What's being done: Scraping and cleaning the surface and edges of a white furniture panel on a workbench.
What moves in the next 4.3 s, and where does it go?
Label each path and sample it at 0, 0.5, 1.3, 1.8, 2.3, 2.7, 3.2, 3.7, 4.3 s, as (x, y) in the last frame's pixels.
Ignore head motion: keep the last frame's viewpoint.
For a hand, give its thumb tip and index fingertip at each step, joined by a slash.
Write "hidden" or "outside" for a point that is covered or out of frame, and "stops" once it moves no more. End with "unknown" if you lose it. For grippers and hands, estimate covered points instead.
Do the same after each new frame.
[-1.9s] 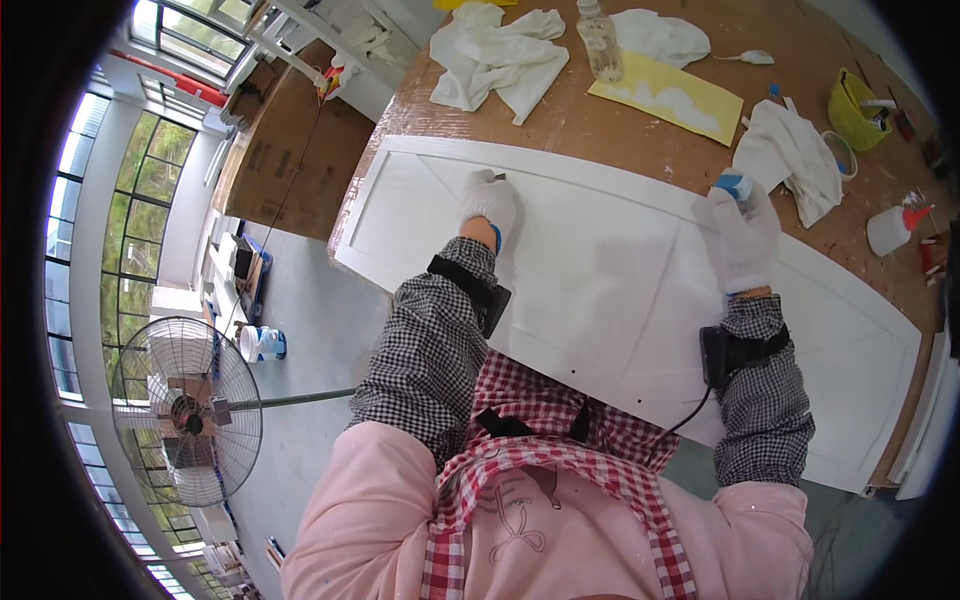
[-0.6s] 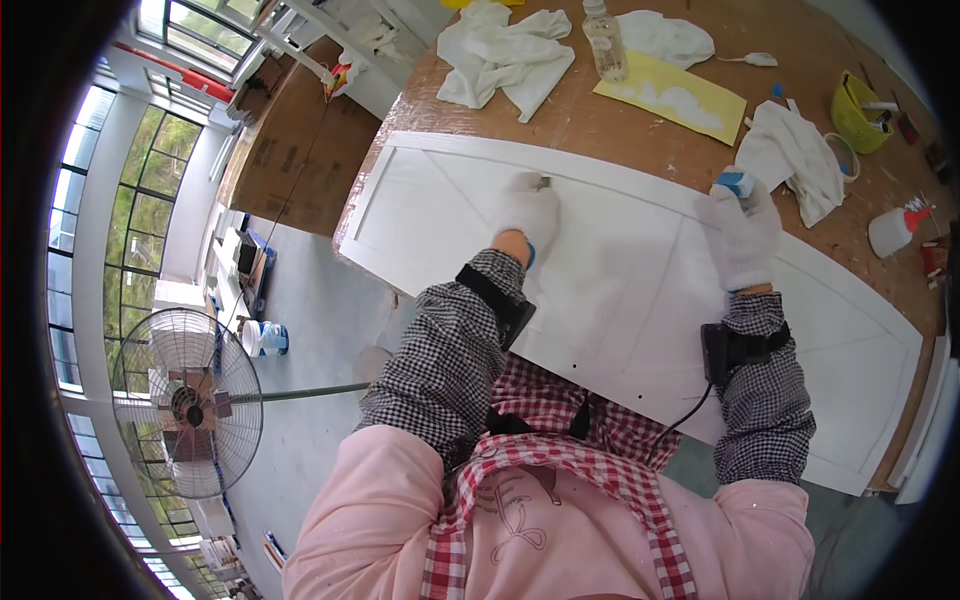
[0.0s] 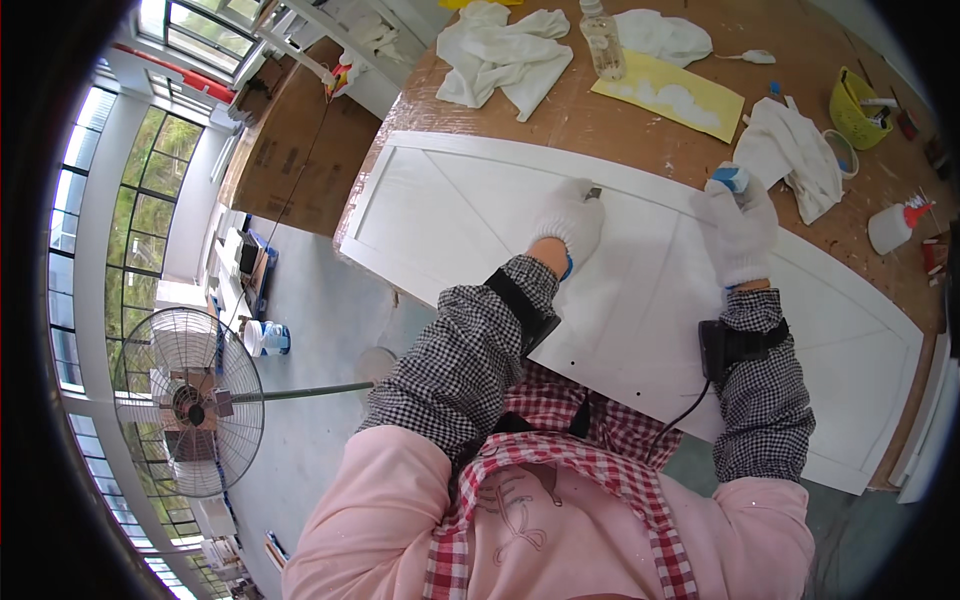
small metal scraper blade: (593, 193) (552, 181) (495, 168) (520, 190) (552, 218) (487, 249) (471, 213) (481, 211) (481, 214)
small blue and white block: (729, 178) (729, 177) (728, 179) (734, 181) (745, 171) (810, 359) (673, 386) (660, 375) (644, 369)
left hand: (584, 199)/(584, 191) (565, 191)/(558, 188) (494, 171)/(485, 179) (642, 228)/(630, 224) (539, 223)/(544, 212) (477, 261)/(480, 246) (463, 224)/(470, 212) stops
right hand: (712, 184)/(714, 169) (711, 183)/(715, 170) (709, 185)/(714, 169) (717, 188)/(721, 173) (728, 171)/(735, 163) (799, 361)/(803, 348) (647, 383)/(677, 369) (632, 387)/(659, 346) (639, 377)/(651, 351)

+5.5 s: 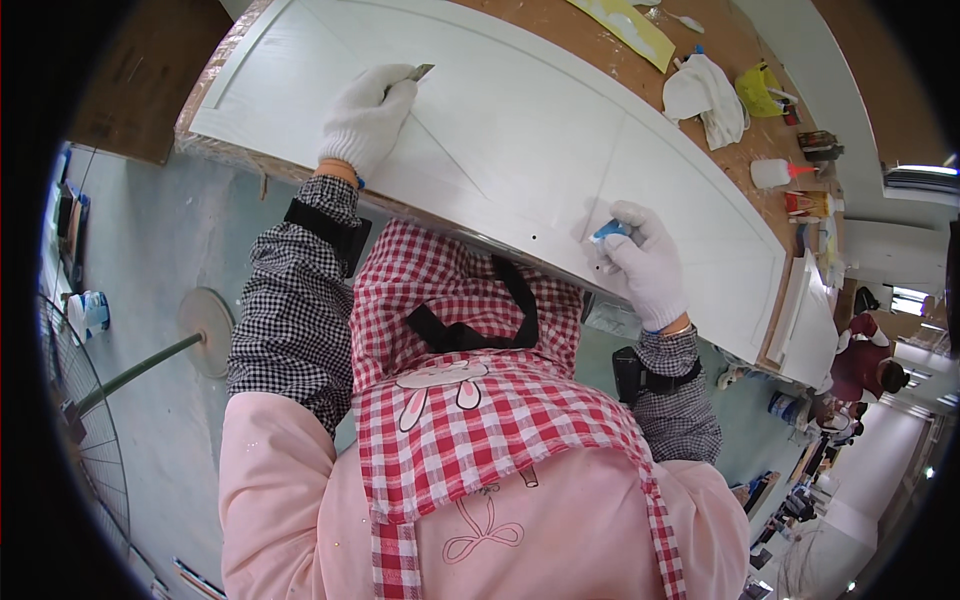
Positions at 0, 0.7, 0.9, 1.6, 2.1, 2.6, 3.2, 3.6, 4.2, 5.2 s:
small metal scraper blade: (418, 72) (418, 74) (419, 73) (421, 74) (419, 74) (420, 74) (422, 73) (425, 74) (424, 76) (323, 266)
small blue and white block: (610, 232) (605, 238) (604, 238) (593, 222) (570, 220) (565, 219) (539, 206) (535, 203) (490, 183) (359, 125)
left hand: (404, 84)/(403, 70) (407, 85)/(404, 72) (408, 83)/(405, 70) (410, 85)/(408, 72) (407, 86)/(404, 72) (409, 86)/(407, 76) (408, 85)/(407, 74) (413, 85)/(411, 75) (411, 87)/(411, 76) (317, 278)/(321, 266)
right hand: (612, 238)/(614, 210) (608, 250)/(603, 227) (607, 246)/(603, 231) (590, 227)/(590, 212) (570, 225)/(566, 209) (565, 226)/(562, 215) (537, 218)/(535, 206) (531, 213)/(531, 204) (481, 195)/(486, 186) (350, 135)/(359, 121)

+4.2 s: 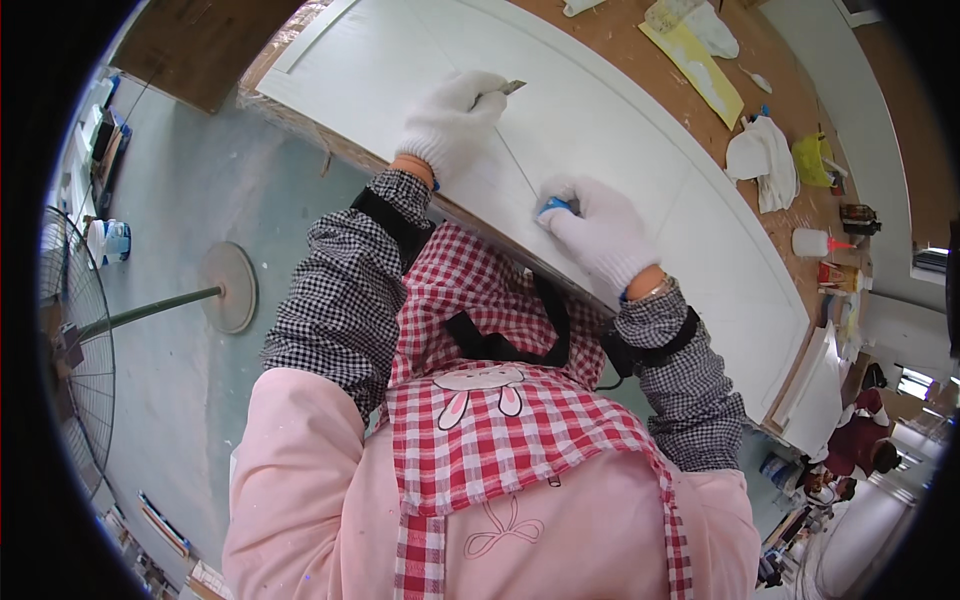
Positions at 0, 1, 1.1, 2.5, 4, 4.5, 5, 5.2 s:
small metal scraper blade: (510, 87) (372, 252) (374, 260) (384, 99) (458, 106) (490, 123) (557, 236) (561, 258)
small blue and white block: (557, 207) (436, 121) (427, 117) (683, 285) (649, 297) (666, 312) (724, 289) (723, 290)
left hand: (496, 96)/(496, 84) (364, 262)/(369, 251) (367, 271)/(371, 260) (375, 108)/(390, 100) (453, 102)/(468, 104) (487, 130)/(499, 127) (538, 236)/(551, 223) (538, 251)/(554, 242)
right hand: (547, 218)/(551, 209) (427, 129)/(436, 116) (419, 123)/(428, 110) (701, 283)/(680, 274) (651, 291)/(650, 275) (693, 316)/(690, 301) (741, 298)/(729, 284) (740, 299)/(728, 284)

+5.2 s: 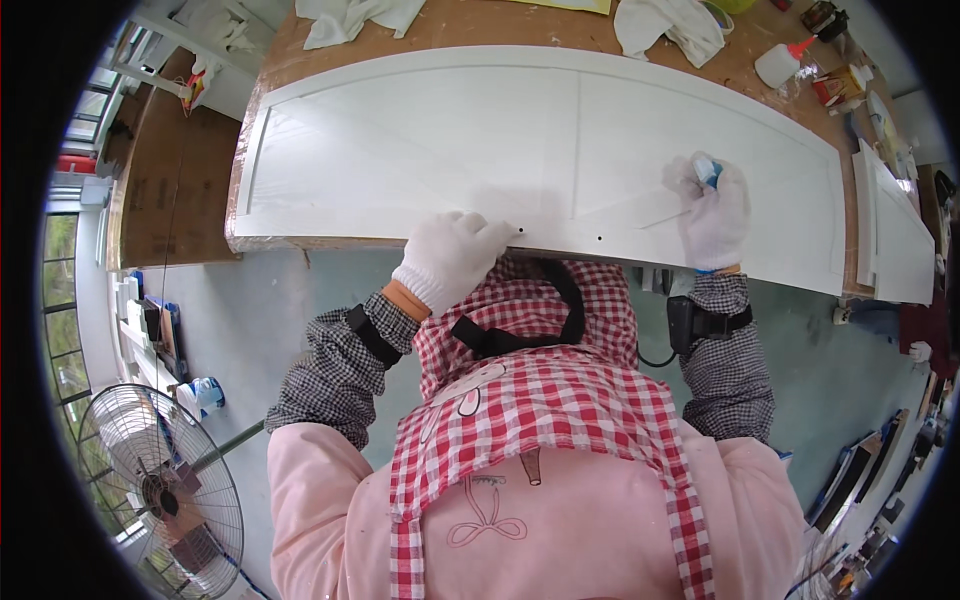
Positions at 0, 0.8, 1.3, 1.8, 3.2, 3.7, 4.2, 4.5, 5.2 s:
small metal scraper blade: (514, 232) (479, 201) hidden hidden hidden hidden hidden hidden hidden
small blue and white block: (706, 171) (706, 173) (704, 172) (780, 200) (773, 197) stops
left hand: (489, 238)/(500, 222) (460, 224)/(469, 202) (556, 247)/(570, 225) (643, 252)/(653, 242) (671, 266)/(680, 260) (669, 258)/(678, 250) (679, 268)/(688, 262) (670, 259)/(679, 252) (568, 254)/(586, 242)
right hand: (729, 170)/(710, 162) (730, 173)/(706, 160) (725, 171)/(706, 161) (802, 201)/(780, 189) (794, 202)/(773, 193) stops

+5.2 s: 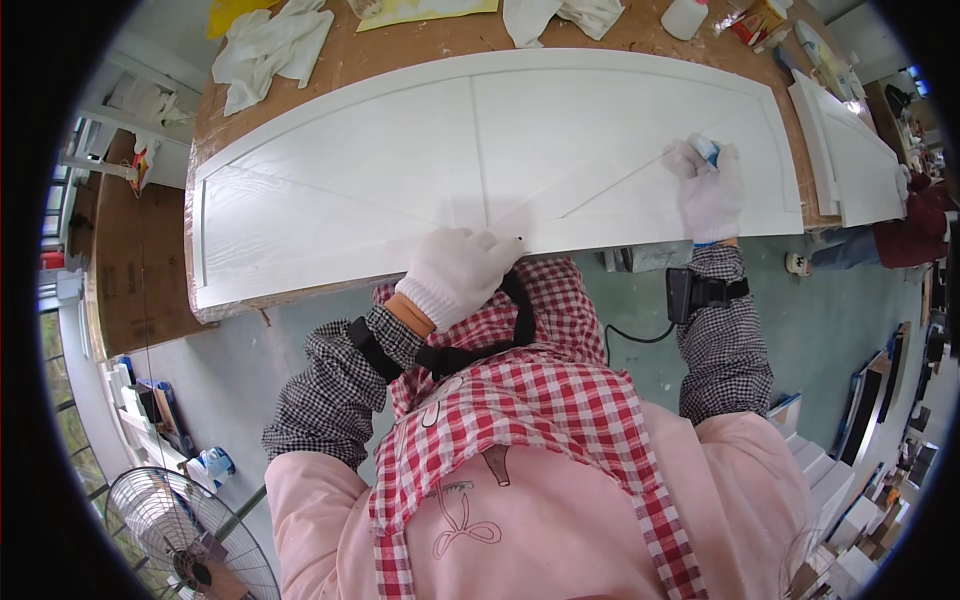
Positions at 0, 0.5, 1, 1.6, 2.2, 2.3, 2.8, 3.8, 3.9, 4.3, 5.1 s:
small metal scraper blade: hidden hidden hidden hidden hidden hidden (526, 243) (528, 219) (526, 220) (491, 221) (446, 224)
small blue and white block: (705, 150) (705, 150) (707, 149) (707, 149) (706, 149) (707, 150) (700, 160) (525, 265) (529, 265) (501, 290) (391, 180)
left hand: (499, 261)/(515, 244) (490, 255)/(505, 239) (492, 255)/(506, 244) (492, 259)/(502, 245) (496, 243)/(504, 230) (510, 252)/(517, 236) (509, 255)/(518, 228) (491, 252)/(464, 197) (524, 294)/(502, 214) (540, 317)/(534, 253) (412, 182)/(402, 169)
right hand: (730, 148)/(703, 142) (728, 148)/(702, 142) (730, 147)/(703, 142) (730, 148)/(705, 142) (732, 147)/(705, 142) (729, 147)/(702, 143) (716, 157)/(685, 150) (556, 249)/(513, 259) (568, 236)/(516, 242) (523, 263)/(495, 266) (458, 237)/(476, 235)

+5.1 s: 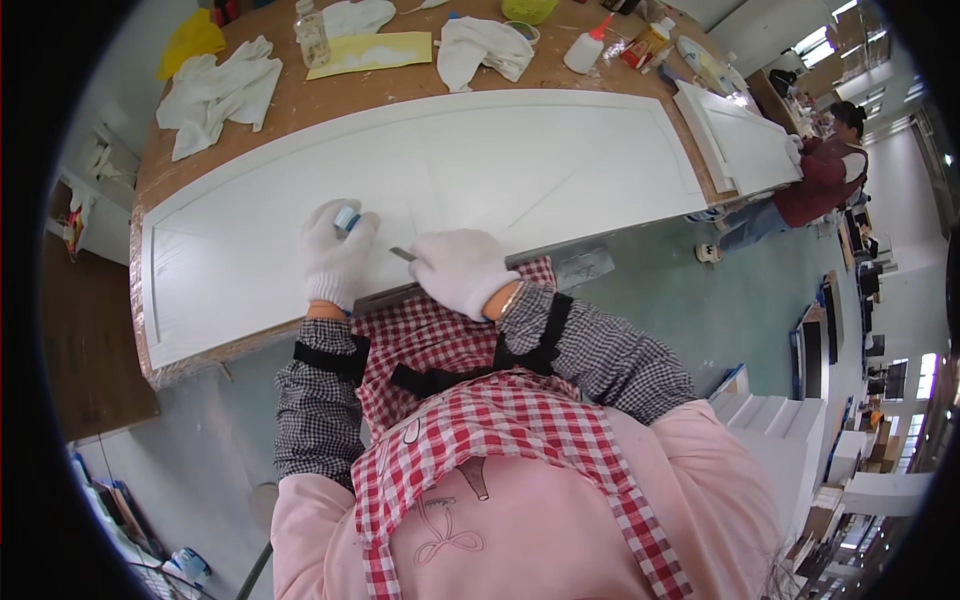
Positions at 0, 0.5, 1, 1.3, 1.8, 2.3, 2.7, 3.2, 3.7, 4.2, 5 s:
small metal scraper blade: (403, 253) (617, 196) (524, 224) (696, 200) (727, 192) (667, 138) (621, 108) (556, 105) (467, 111) hidden hidden
small blue and white block: (346, 219) (334, 233) (329, 243) (324, 249) (319, 257) (325, 260) (331, 262) (342, 262) (350, 248) (351, 255) (295, 265)
left hand: (368, 218)/(355, 209) (359, 232)/(347, 223) (352, 239)/(344, 230) (345, 246)/(339, 231) (336, 256)/(331, 237) (344, 262)/(338, 245) (351, 265)/(343, 247) (357, 266)/(351, 243) (368, 247)/(359, 230) (365, 252)/(355, 235) (309, 258)/(296, 244)
right hand: (418, 263)/(430, 261) (619, 202)/(626, 213) (536, 229)/(536, 234) (692, 200)/(697, 212) (720, 195)/(722, 207) (668, 142)/(676, 150) (624, 112)/(629, 118) (592, 110)/(598, 114) (475, 117)/(482, 121) (491, 118)/(497, 122) (499, 113)/(506, 110)

